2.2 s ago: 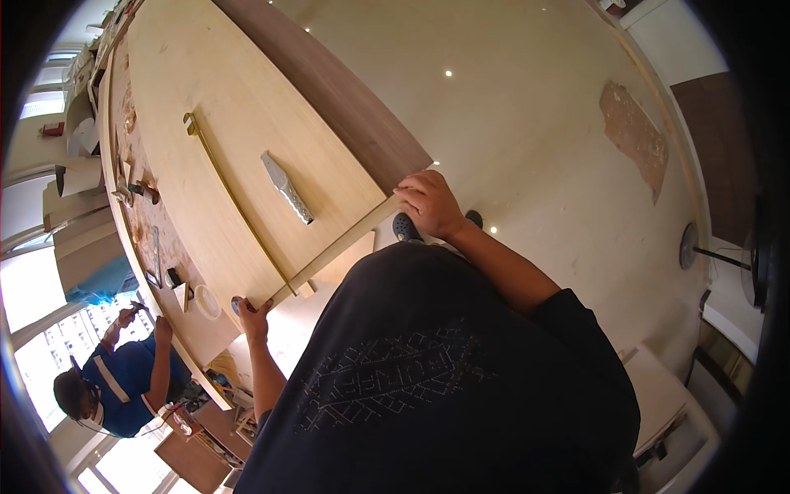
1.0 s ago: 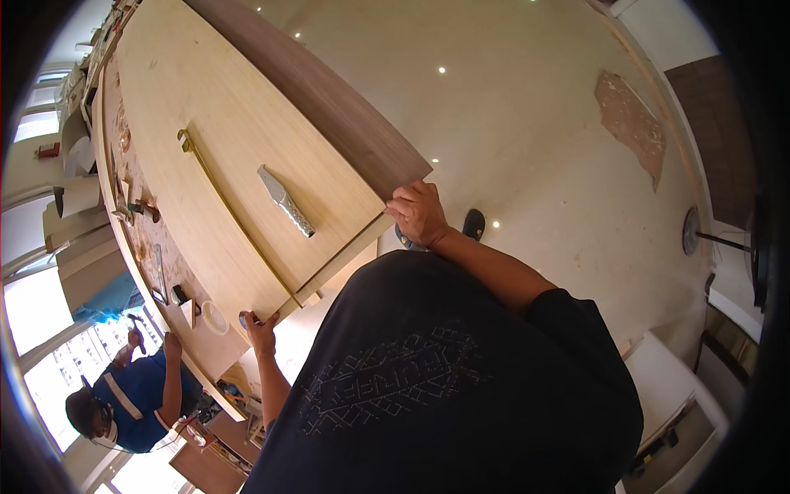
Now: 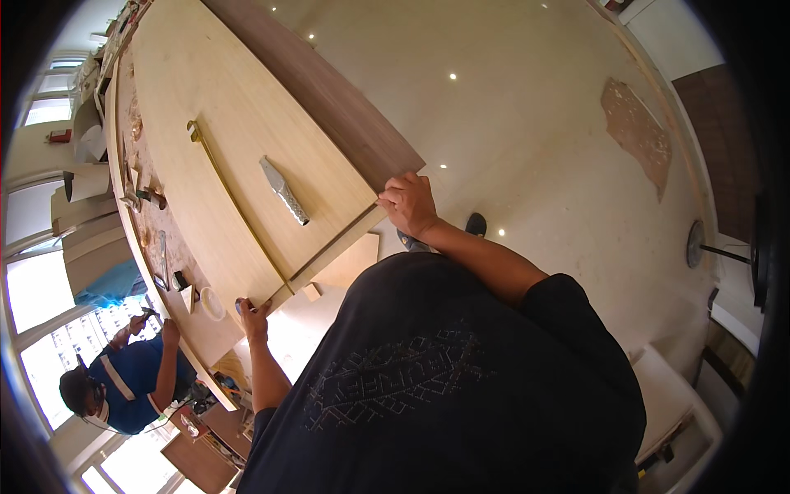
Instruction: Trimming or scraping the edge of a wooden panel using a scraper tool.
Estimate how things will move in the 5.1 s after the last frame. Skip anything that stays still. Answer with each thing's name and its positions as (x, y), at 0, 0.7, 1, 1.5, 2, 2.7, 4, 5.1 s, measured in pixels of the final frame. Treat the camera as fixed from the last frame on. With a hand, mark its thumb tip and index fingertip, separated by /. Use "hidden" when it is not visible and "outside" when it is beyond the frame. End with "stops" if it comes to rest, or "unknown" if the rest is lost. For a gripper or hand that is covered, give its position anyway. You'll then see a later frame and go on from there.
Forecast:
silver scraper knife: (283, 190) (283, 190) (283, 190) (283, 190) (283, 190) (283, 190) (301, 77) outside
light plywood panel: (227, 138) (225, 138) (226, 137) (225, 139) (197, 103) stops
brown laminate sheet: (321, 90) (321, 91) (320, 91) (316, 92) (308, 78) (285, 56) (284, 95) (284, 95)
right hand: (381, 200)/(384, 199) (379, 196)/(382, 196) (380, 197)/(382, 197) (381, 197)/(383, 196) (407, 142)/(419, 130) (411, 160)/(418, 135) (594, 126)/(601, 131) outside

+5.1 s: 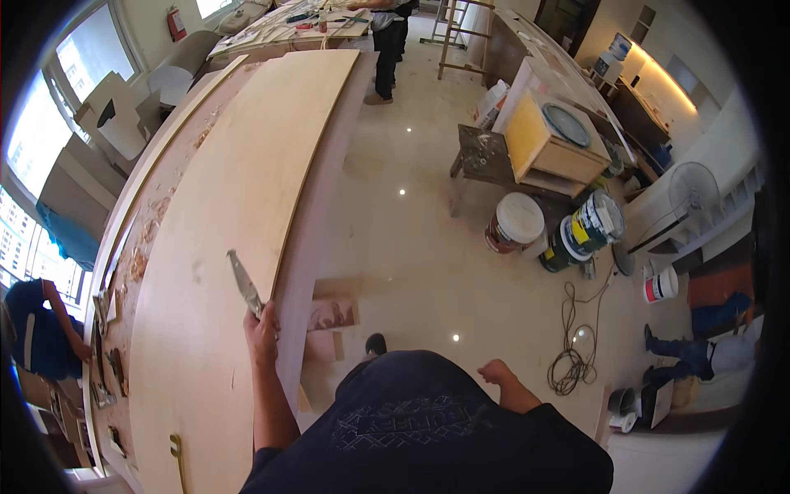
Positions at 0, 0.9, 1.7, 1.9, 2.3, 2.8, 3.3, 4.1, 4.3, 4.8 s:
silver scraper knife: (247, 287) (304, 127) (325, 89) stops
light plywood panel: (222, 241) (222, 241) (222, 241) (222, 241) (222, 241) (296, 92) (295, 91) (302, 77) (296, 91) (293, 98)
brown laminate sheet: (305, 247) (305, 247) (305, 247) (305, 247) (358, 86) (361, 80) (361, 80) (361, 82) (361, 81) (361, 89)
left hand: (272, 300)/(272, 311) (304, 150)/(296, 152) (306, 99)/(299, 102) (297, 96)/(289, 99) (275, 98)/(258, 99) (261, 101)/(242, 108) (262, 100)/(242, 106) unknown
right hand: (477, 366)/(482, 371) (452, 149)/(456, 152) (394, 62)/(394, 66) (371, 55)/(371, 57) (362, 62)/(360, 63) (359, 61)/(359, 63) (359, 62)/(359, 64) (360, 63)/(359, 64) (360, 62)/(359, 63) (359, 70)/(356, 70)

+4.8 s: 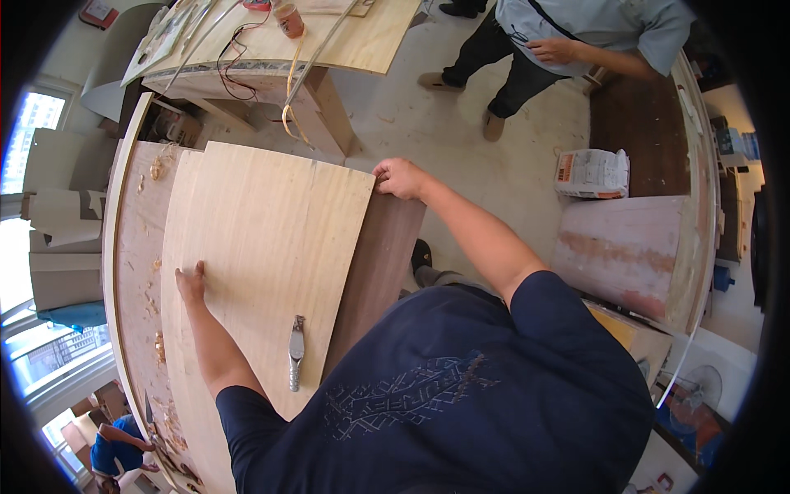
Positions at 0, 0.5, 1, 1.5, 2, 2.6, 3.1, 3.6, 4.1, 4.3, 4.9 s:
brown laminate sheet: (373, 278) (350, 354) (336, 399) (326, 440) (323, 454) (321, 451) (329, 444) (339, 388) (343, 385) stops
left hand: (203, 259)/(179, 265) (277, 344)/(259, 344) (331, 425)/(338, 434) (332, 441)/(336, 431) (329, 448)/(330, 439) (331, 449)/(331, 442) (332, 456)/(339, 449) (325, 459)/(333, 451) stops
right hand: (376, 187)/(373, 176) (381, 182)/(378, 169) (356, 142)/(355, 144) (348, 120)/(347, 120) (328, 125)/(334, 126) (327, 127)/(340, 127) (323, 171)/(333, 170) (414, 201)/(426, 202) (407, 219)/(413, 224) (408, 213)/(413, 218) (409, 209)/(414, 215)

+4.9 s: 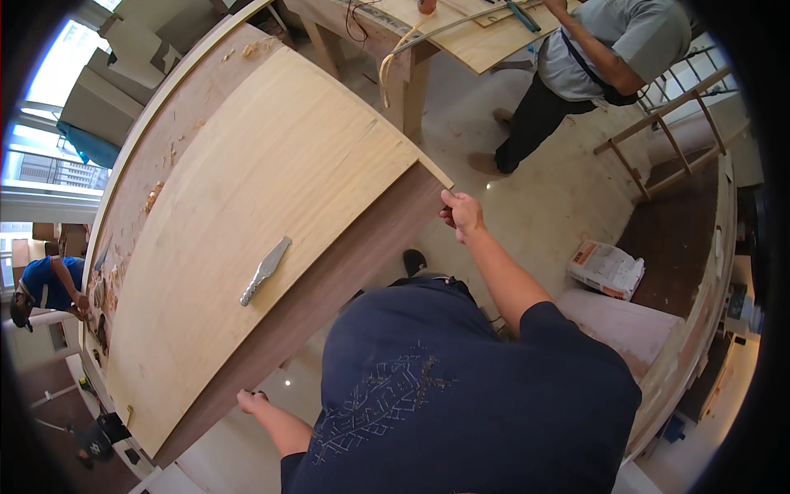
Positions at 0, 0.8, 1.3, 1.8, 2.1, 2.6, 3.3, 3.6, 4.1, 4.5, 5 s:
silver scraper knife: (265, 270) (276, 256) (310, 205) (380, 189) (384, 179) (386, 187) (390, 173) (391, 172) (391, 172) (376, 185) (389, 173)
brown laminate sheet: (302, 309) (342, 285) stops
left hand: (237, 385)/(241, 382) (270, 283)/(261, 267) (296, 235)/(296, 238) (376, 203)/(366, 198) (382, 194)/(372, 189) (380, 205)/(369, 189) (391, 184)/(378, 179) (391, 184)/(379, 181) (393, 184)/(380, 180) (376, 199)/(363, 195) (388, 188)/(379, 182)
right hand: (443, 188)/(444, 196) (362, 233)/(385, 205) (284, 266)/(285, 244) (285, 227)/(286, 206) (279, 230)/(281, 209) (269, 237)/(273, 217) (274, 230)/(272, 213) (276, 229)/(273, 211) (277, 220)/(271, 208) (278, 223)/(274, 207) (292, 218)/(283, 204)

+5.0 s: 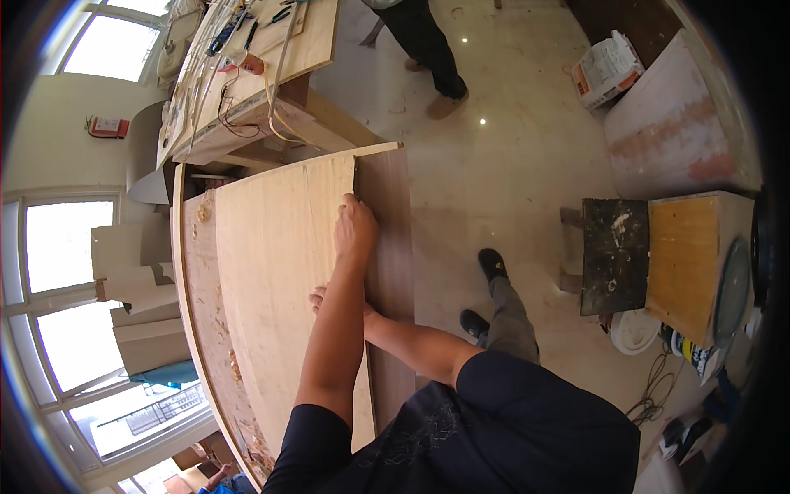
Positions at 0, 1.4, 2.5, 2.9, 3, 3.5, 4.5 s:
silver scraper knife: (355, 189) (355, 194) (354, 182) (353, 183) (354, 183) (353, 178) (354, 209)
left hand: (361, 199)/(354, 203) (360, 207)/(351, 211) (356, 191)/(352, 197) (358, 191)/(350, 197) (358, 192)/(350, 197) (355, 191)/(349, 192) (359, 234)/(350, 228)
right hand: (327, 290)/(314, 286) (319, 308)/(312, 303) (345, 345)/(331, 319) (344, 349)/(330, 318) (345, 349)/(331, 319) (343, 348)/(333, 318) (351, 358)/(342, 329)

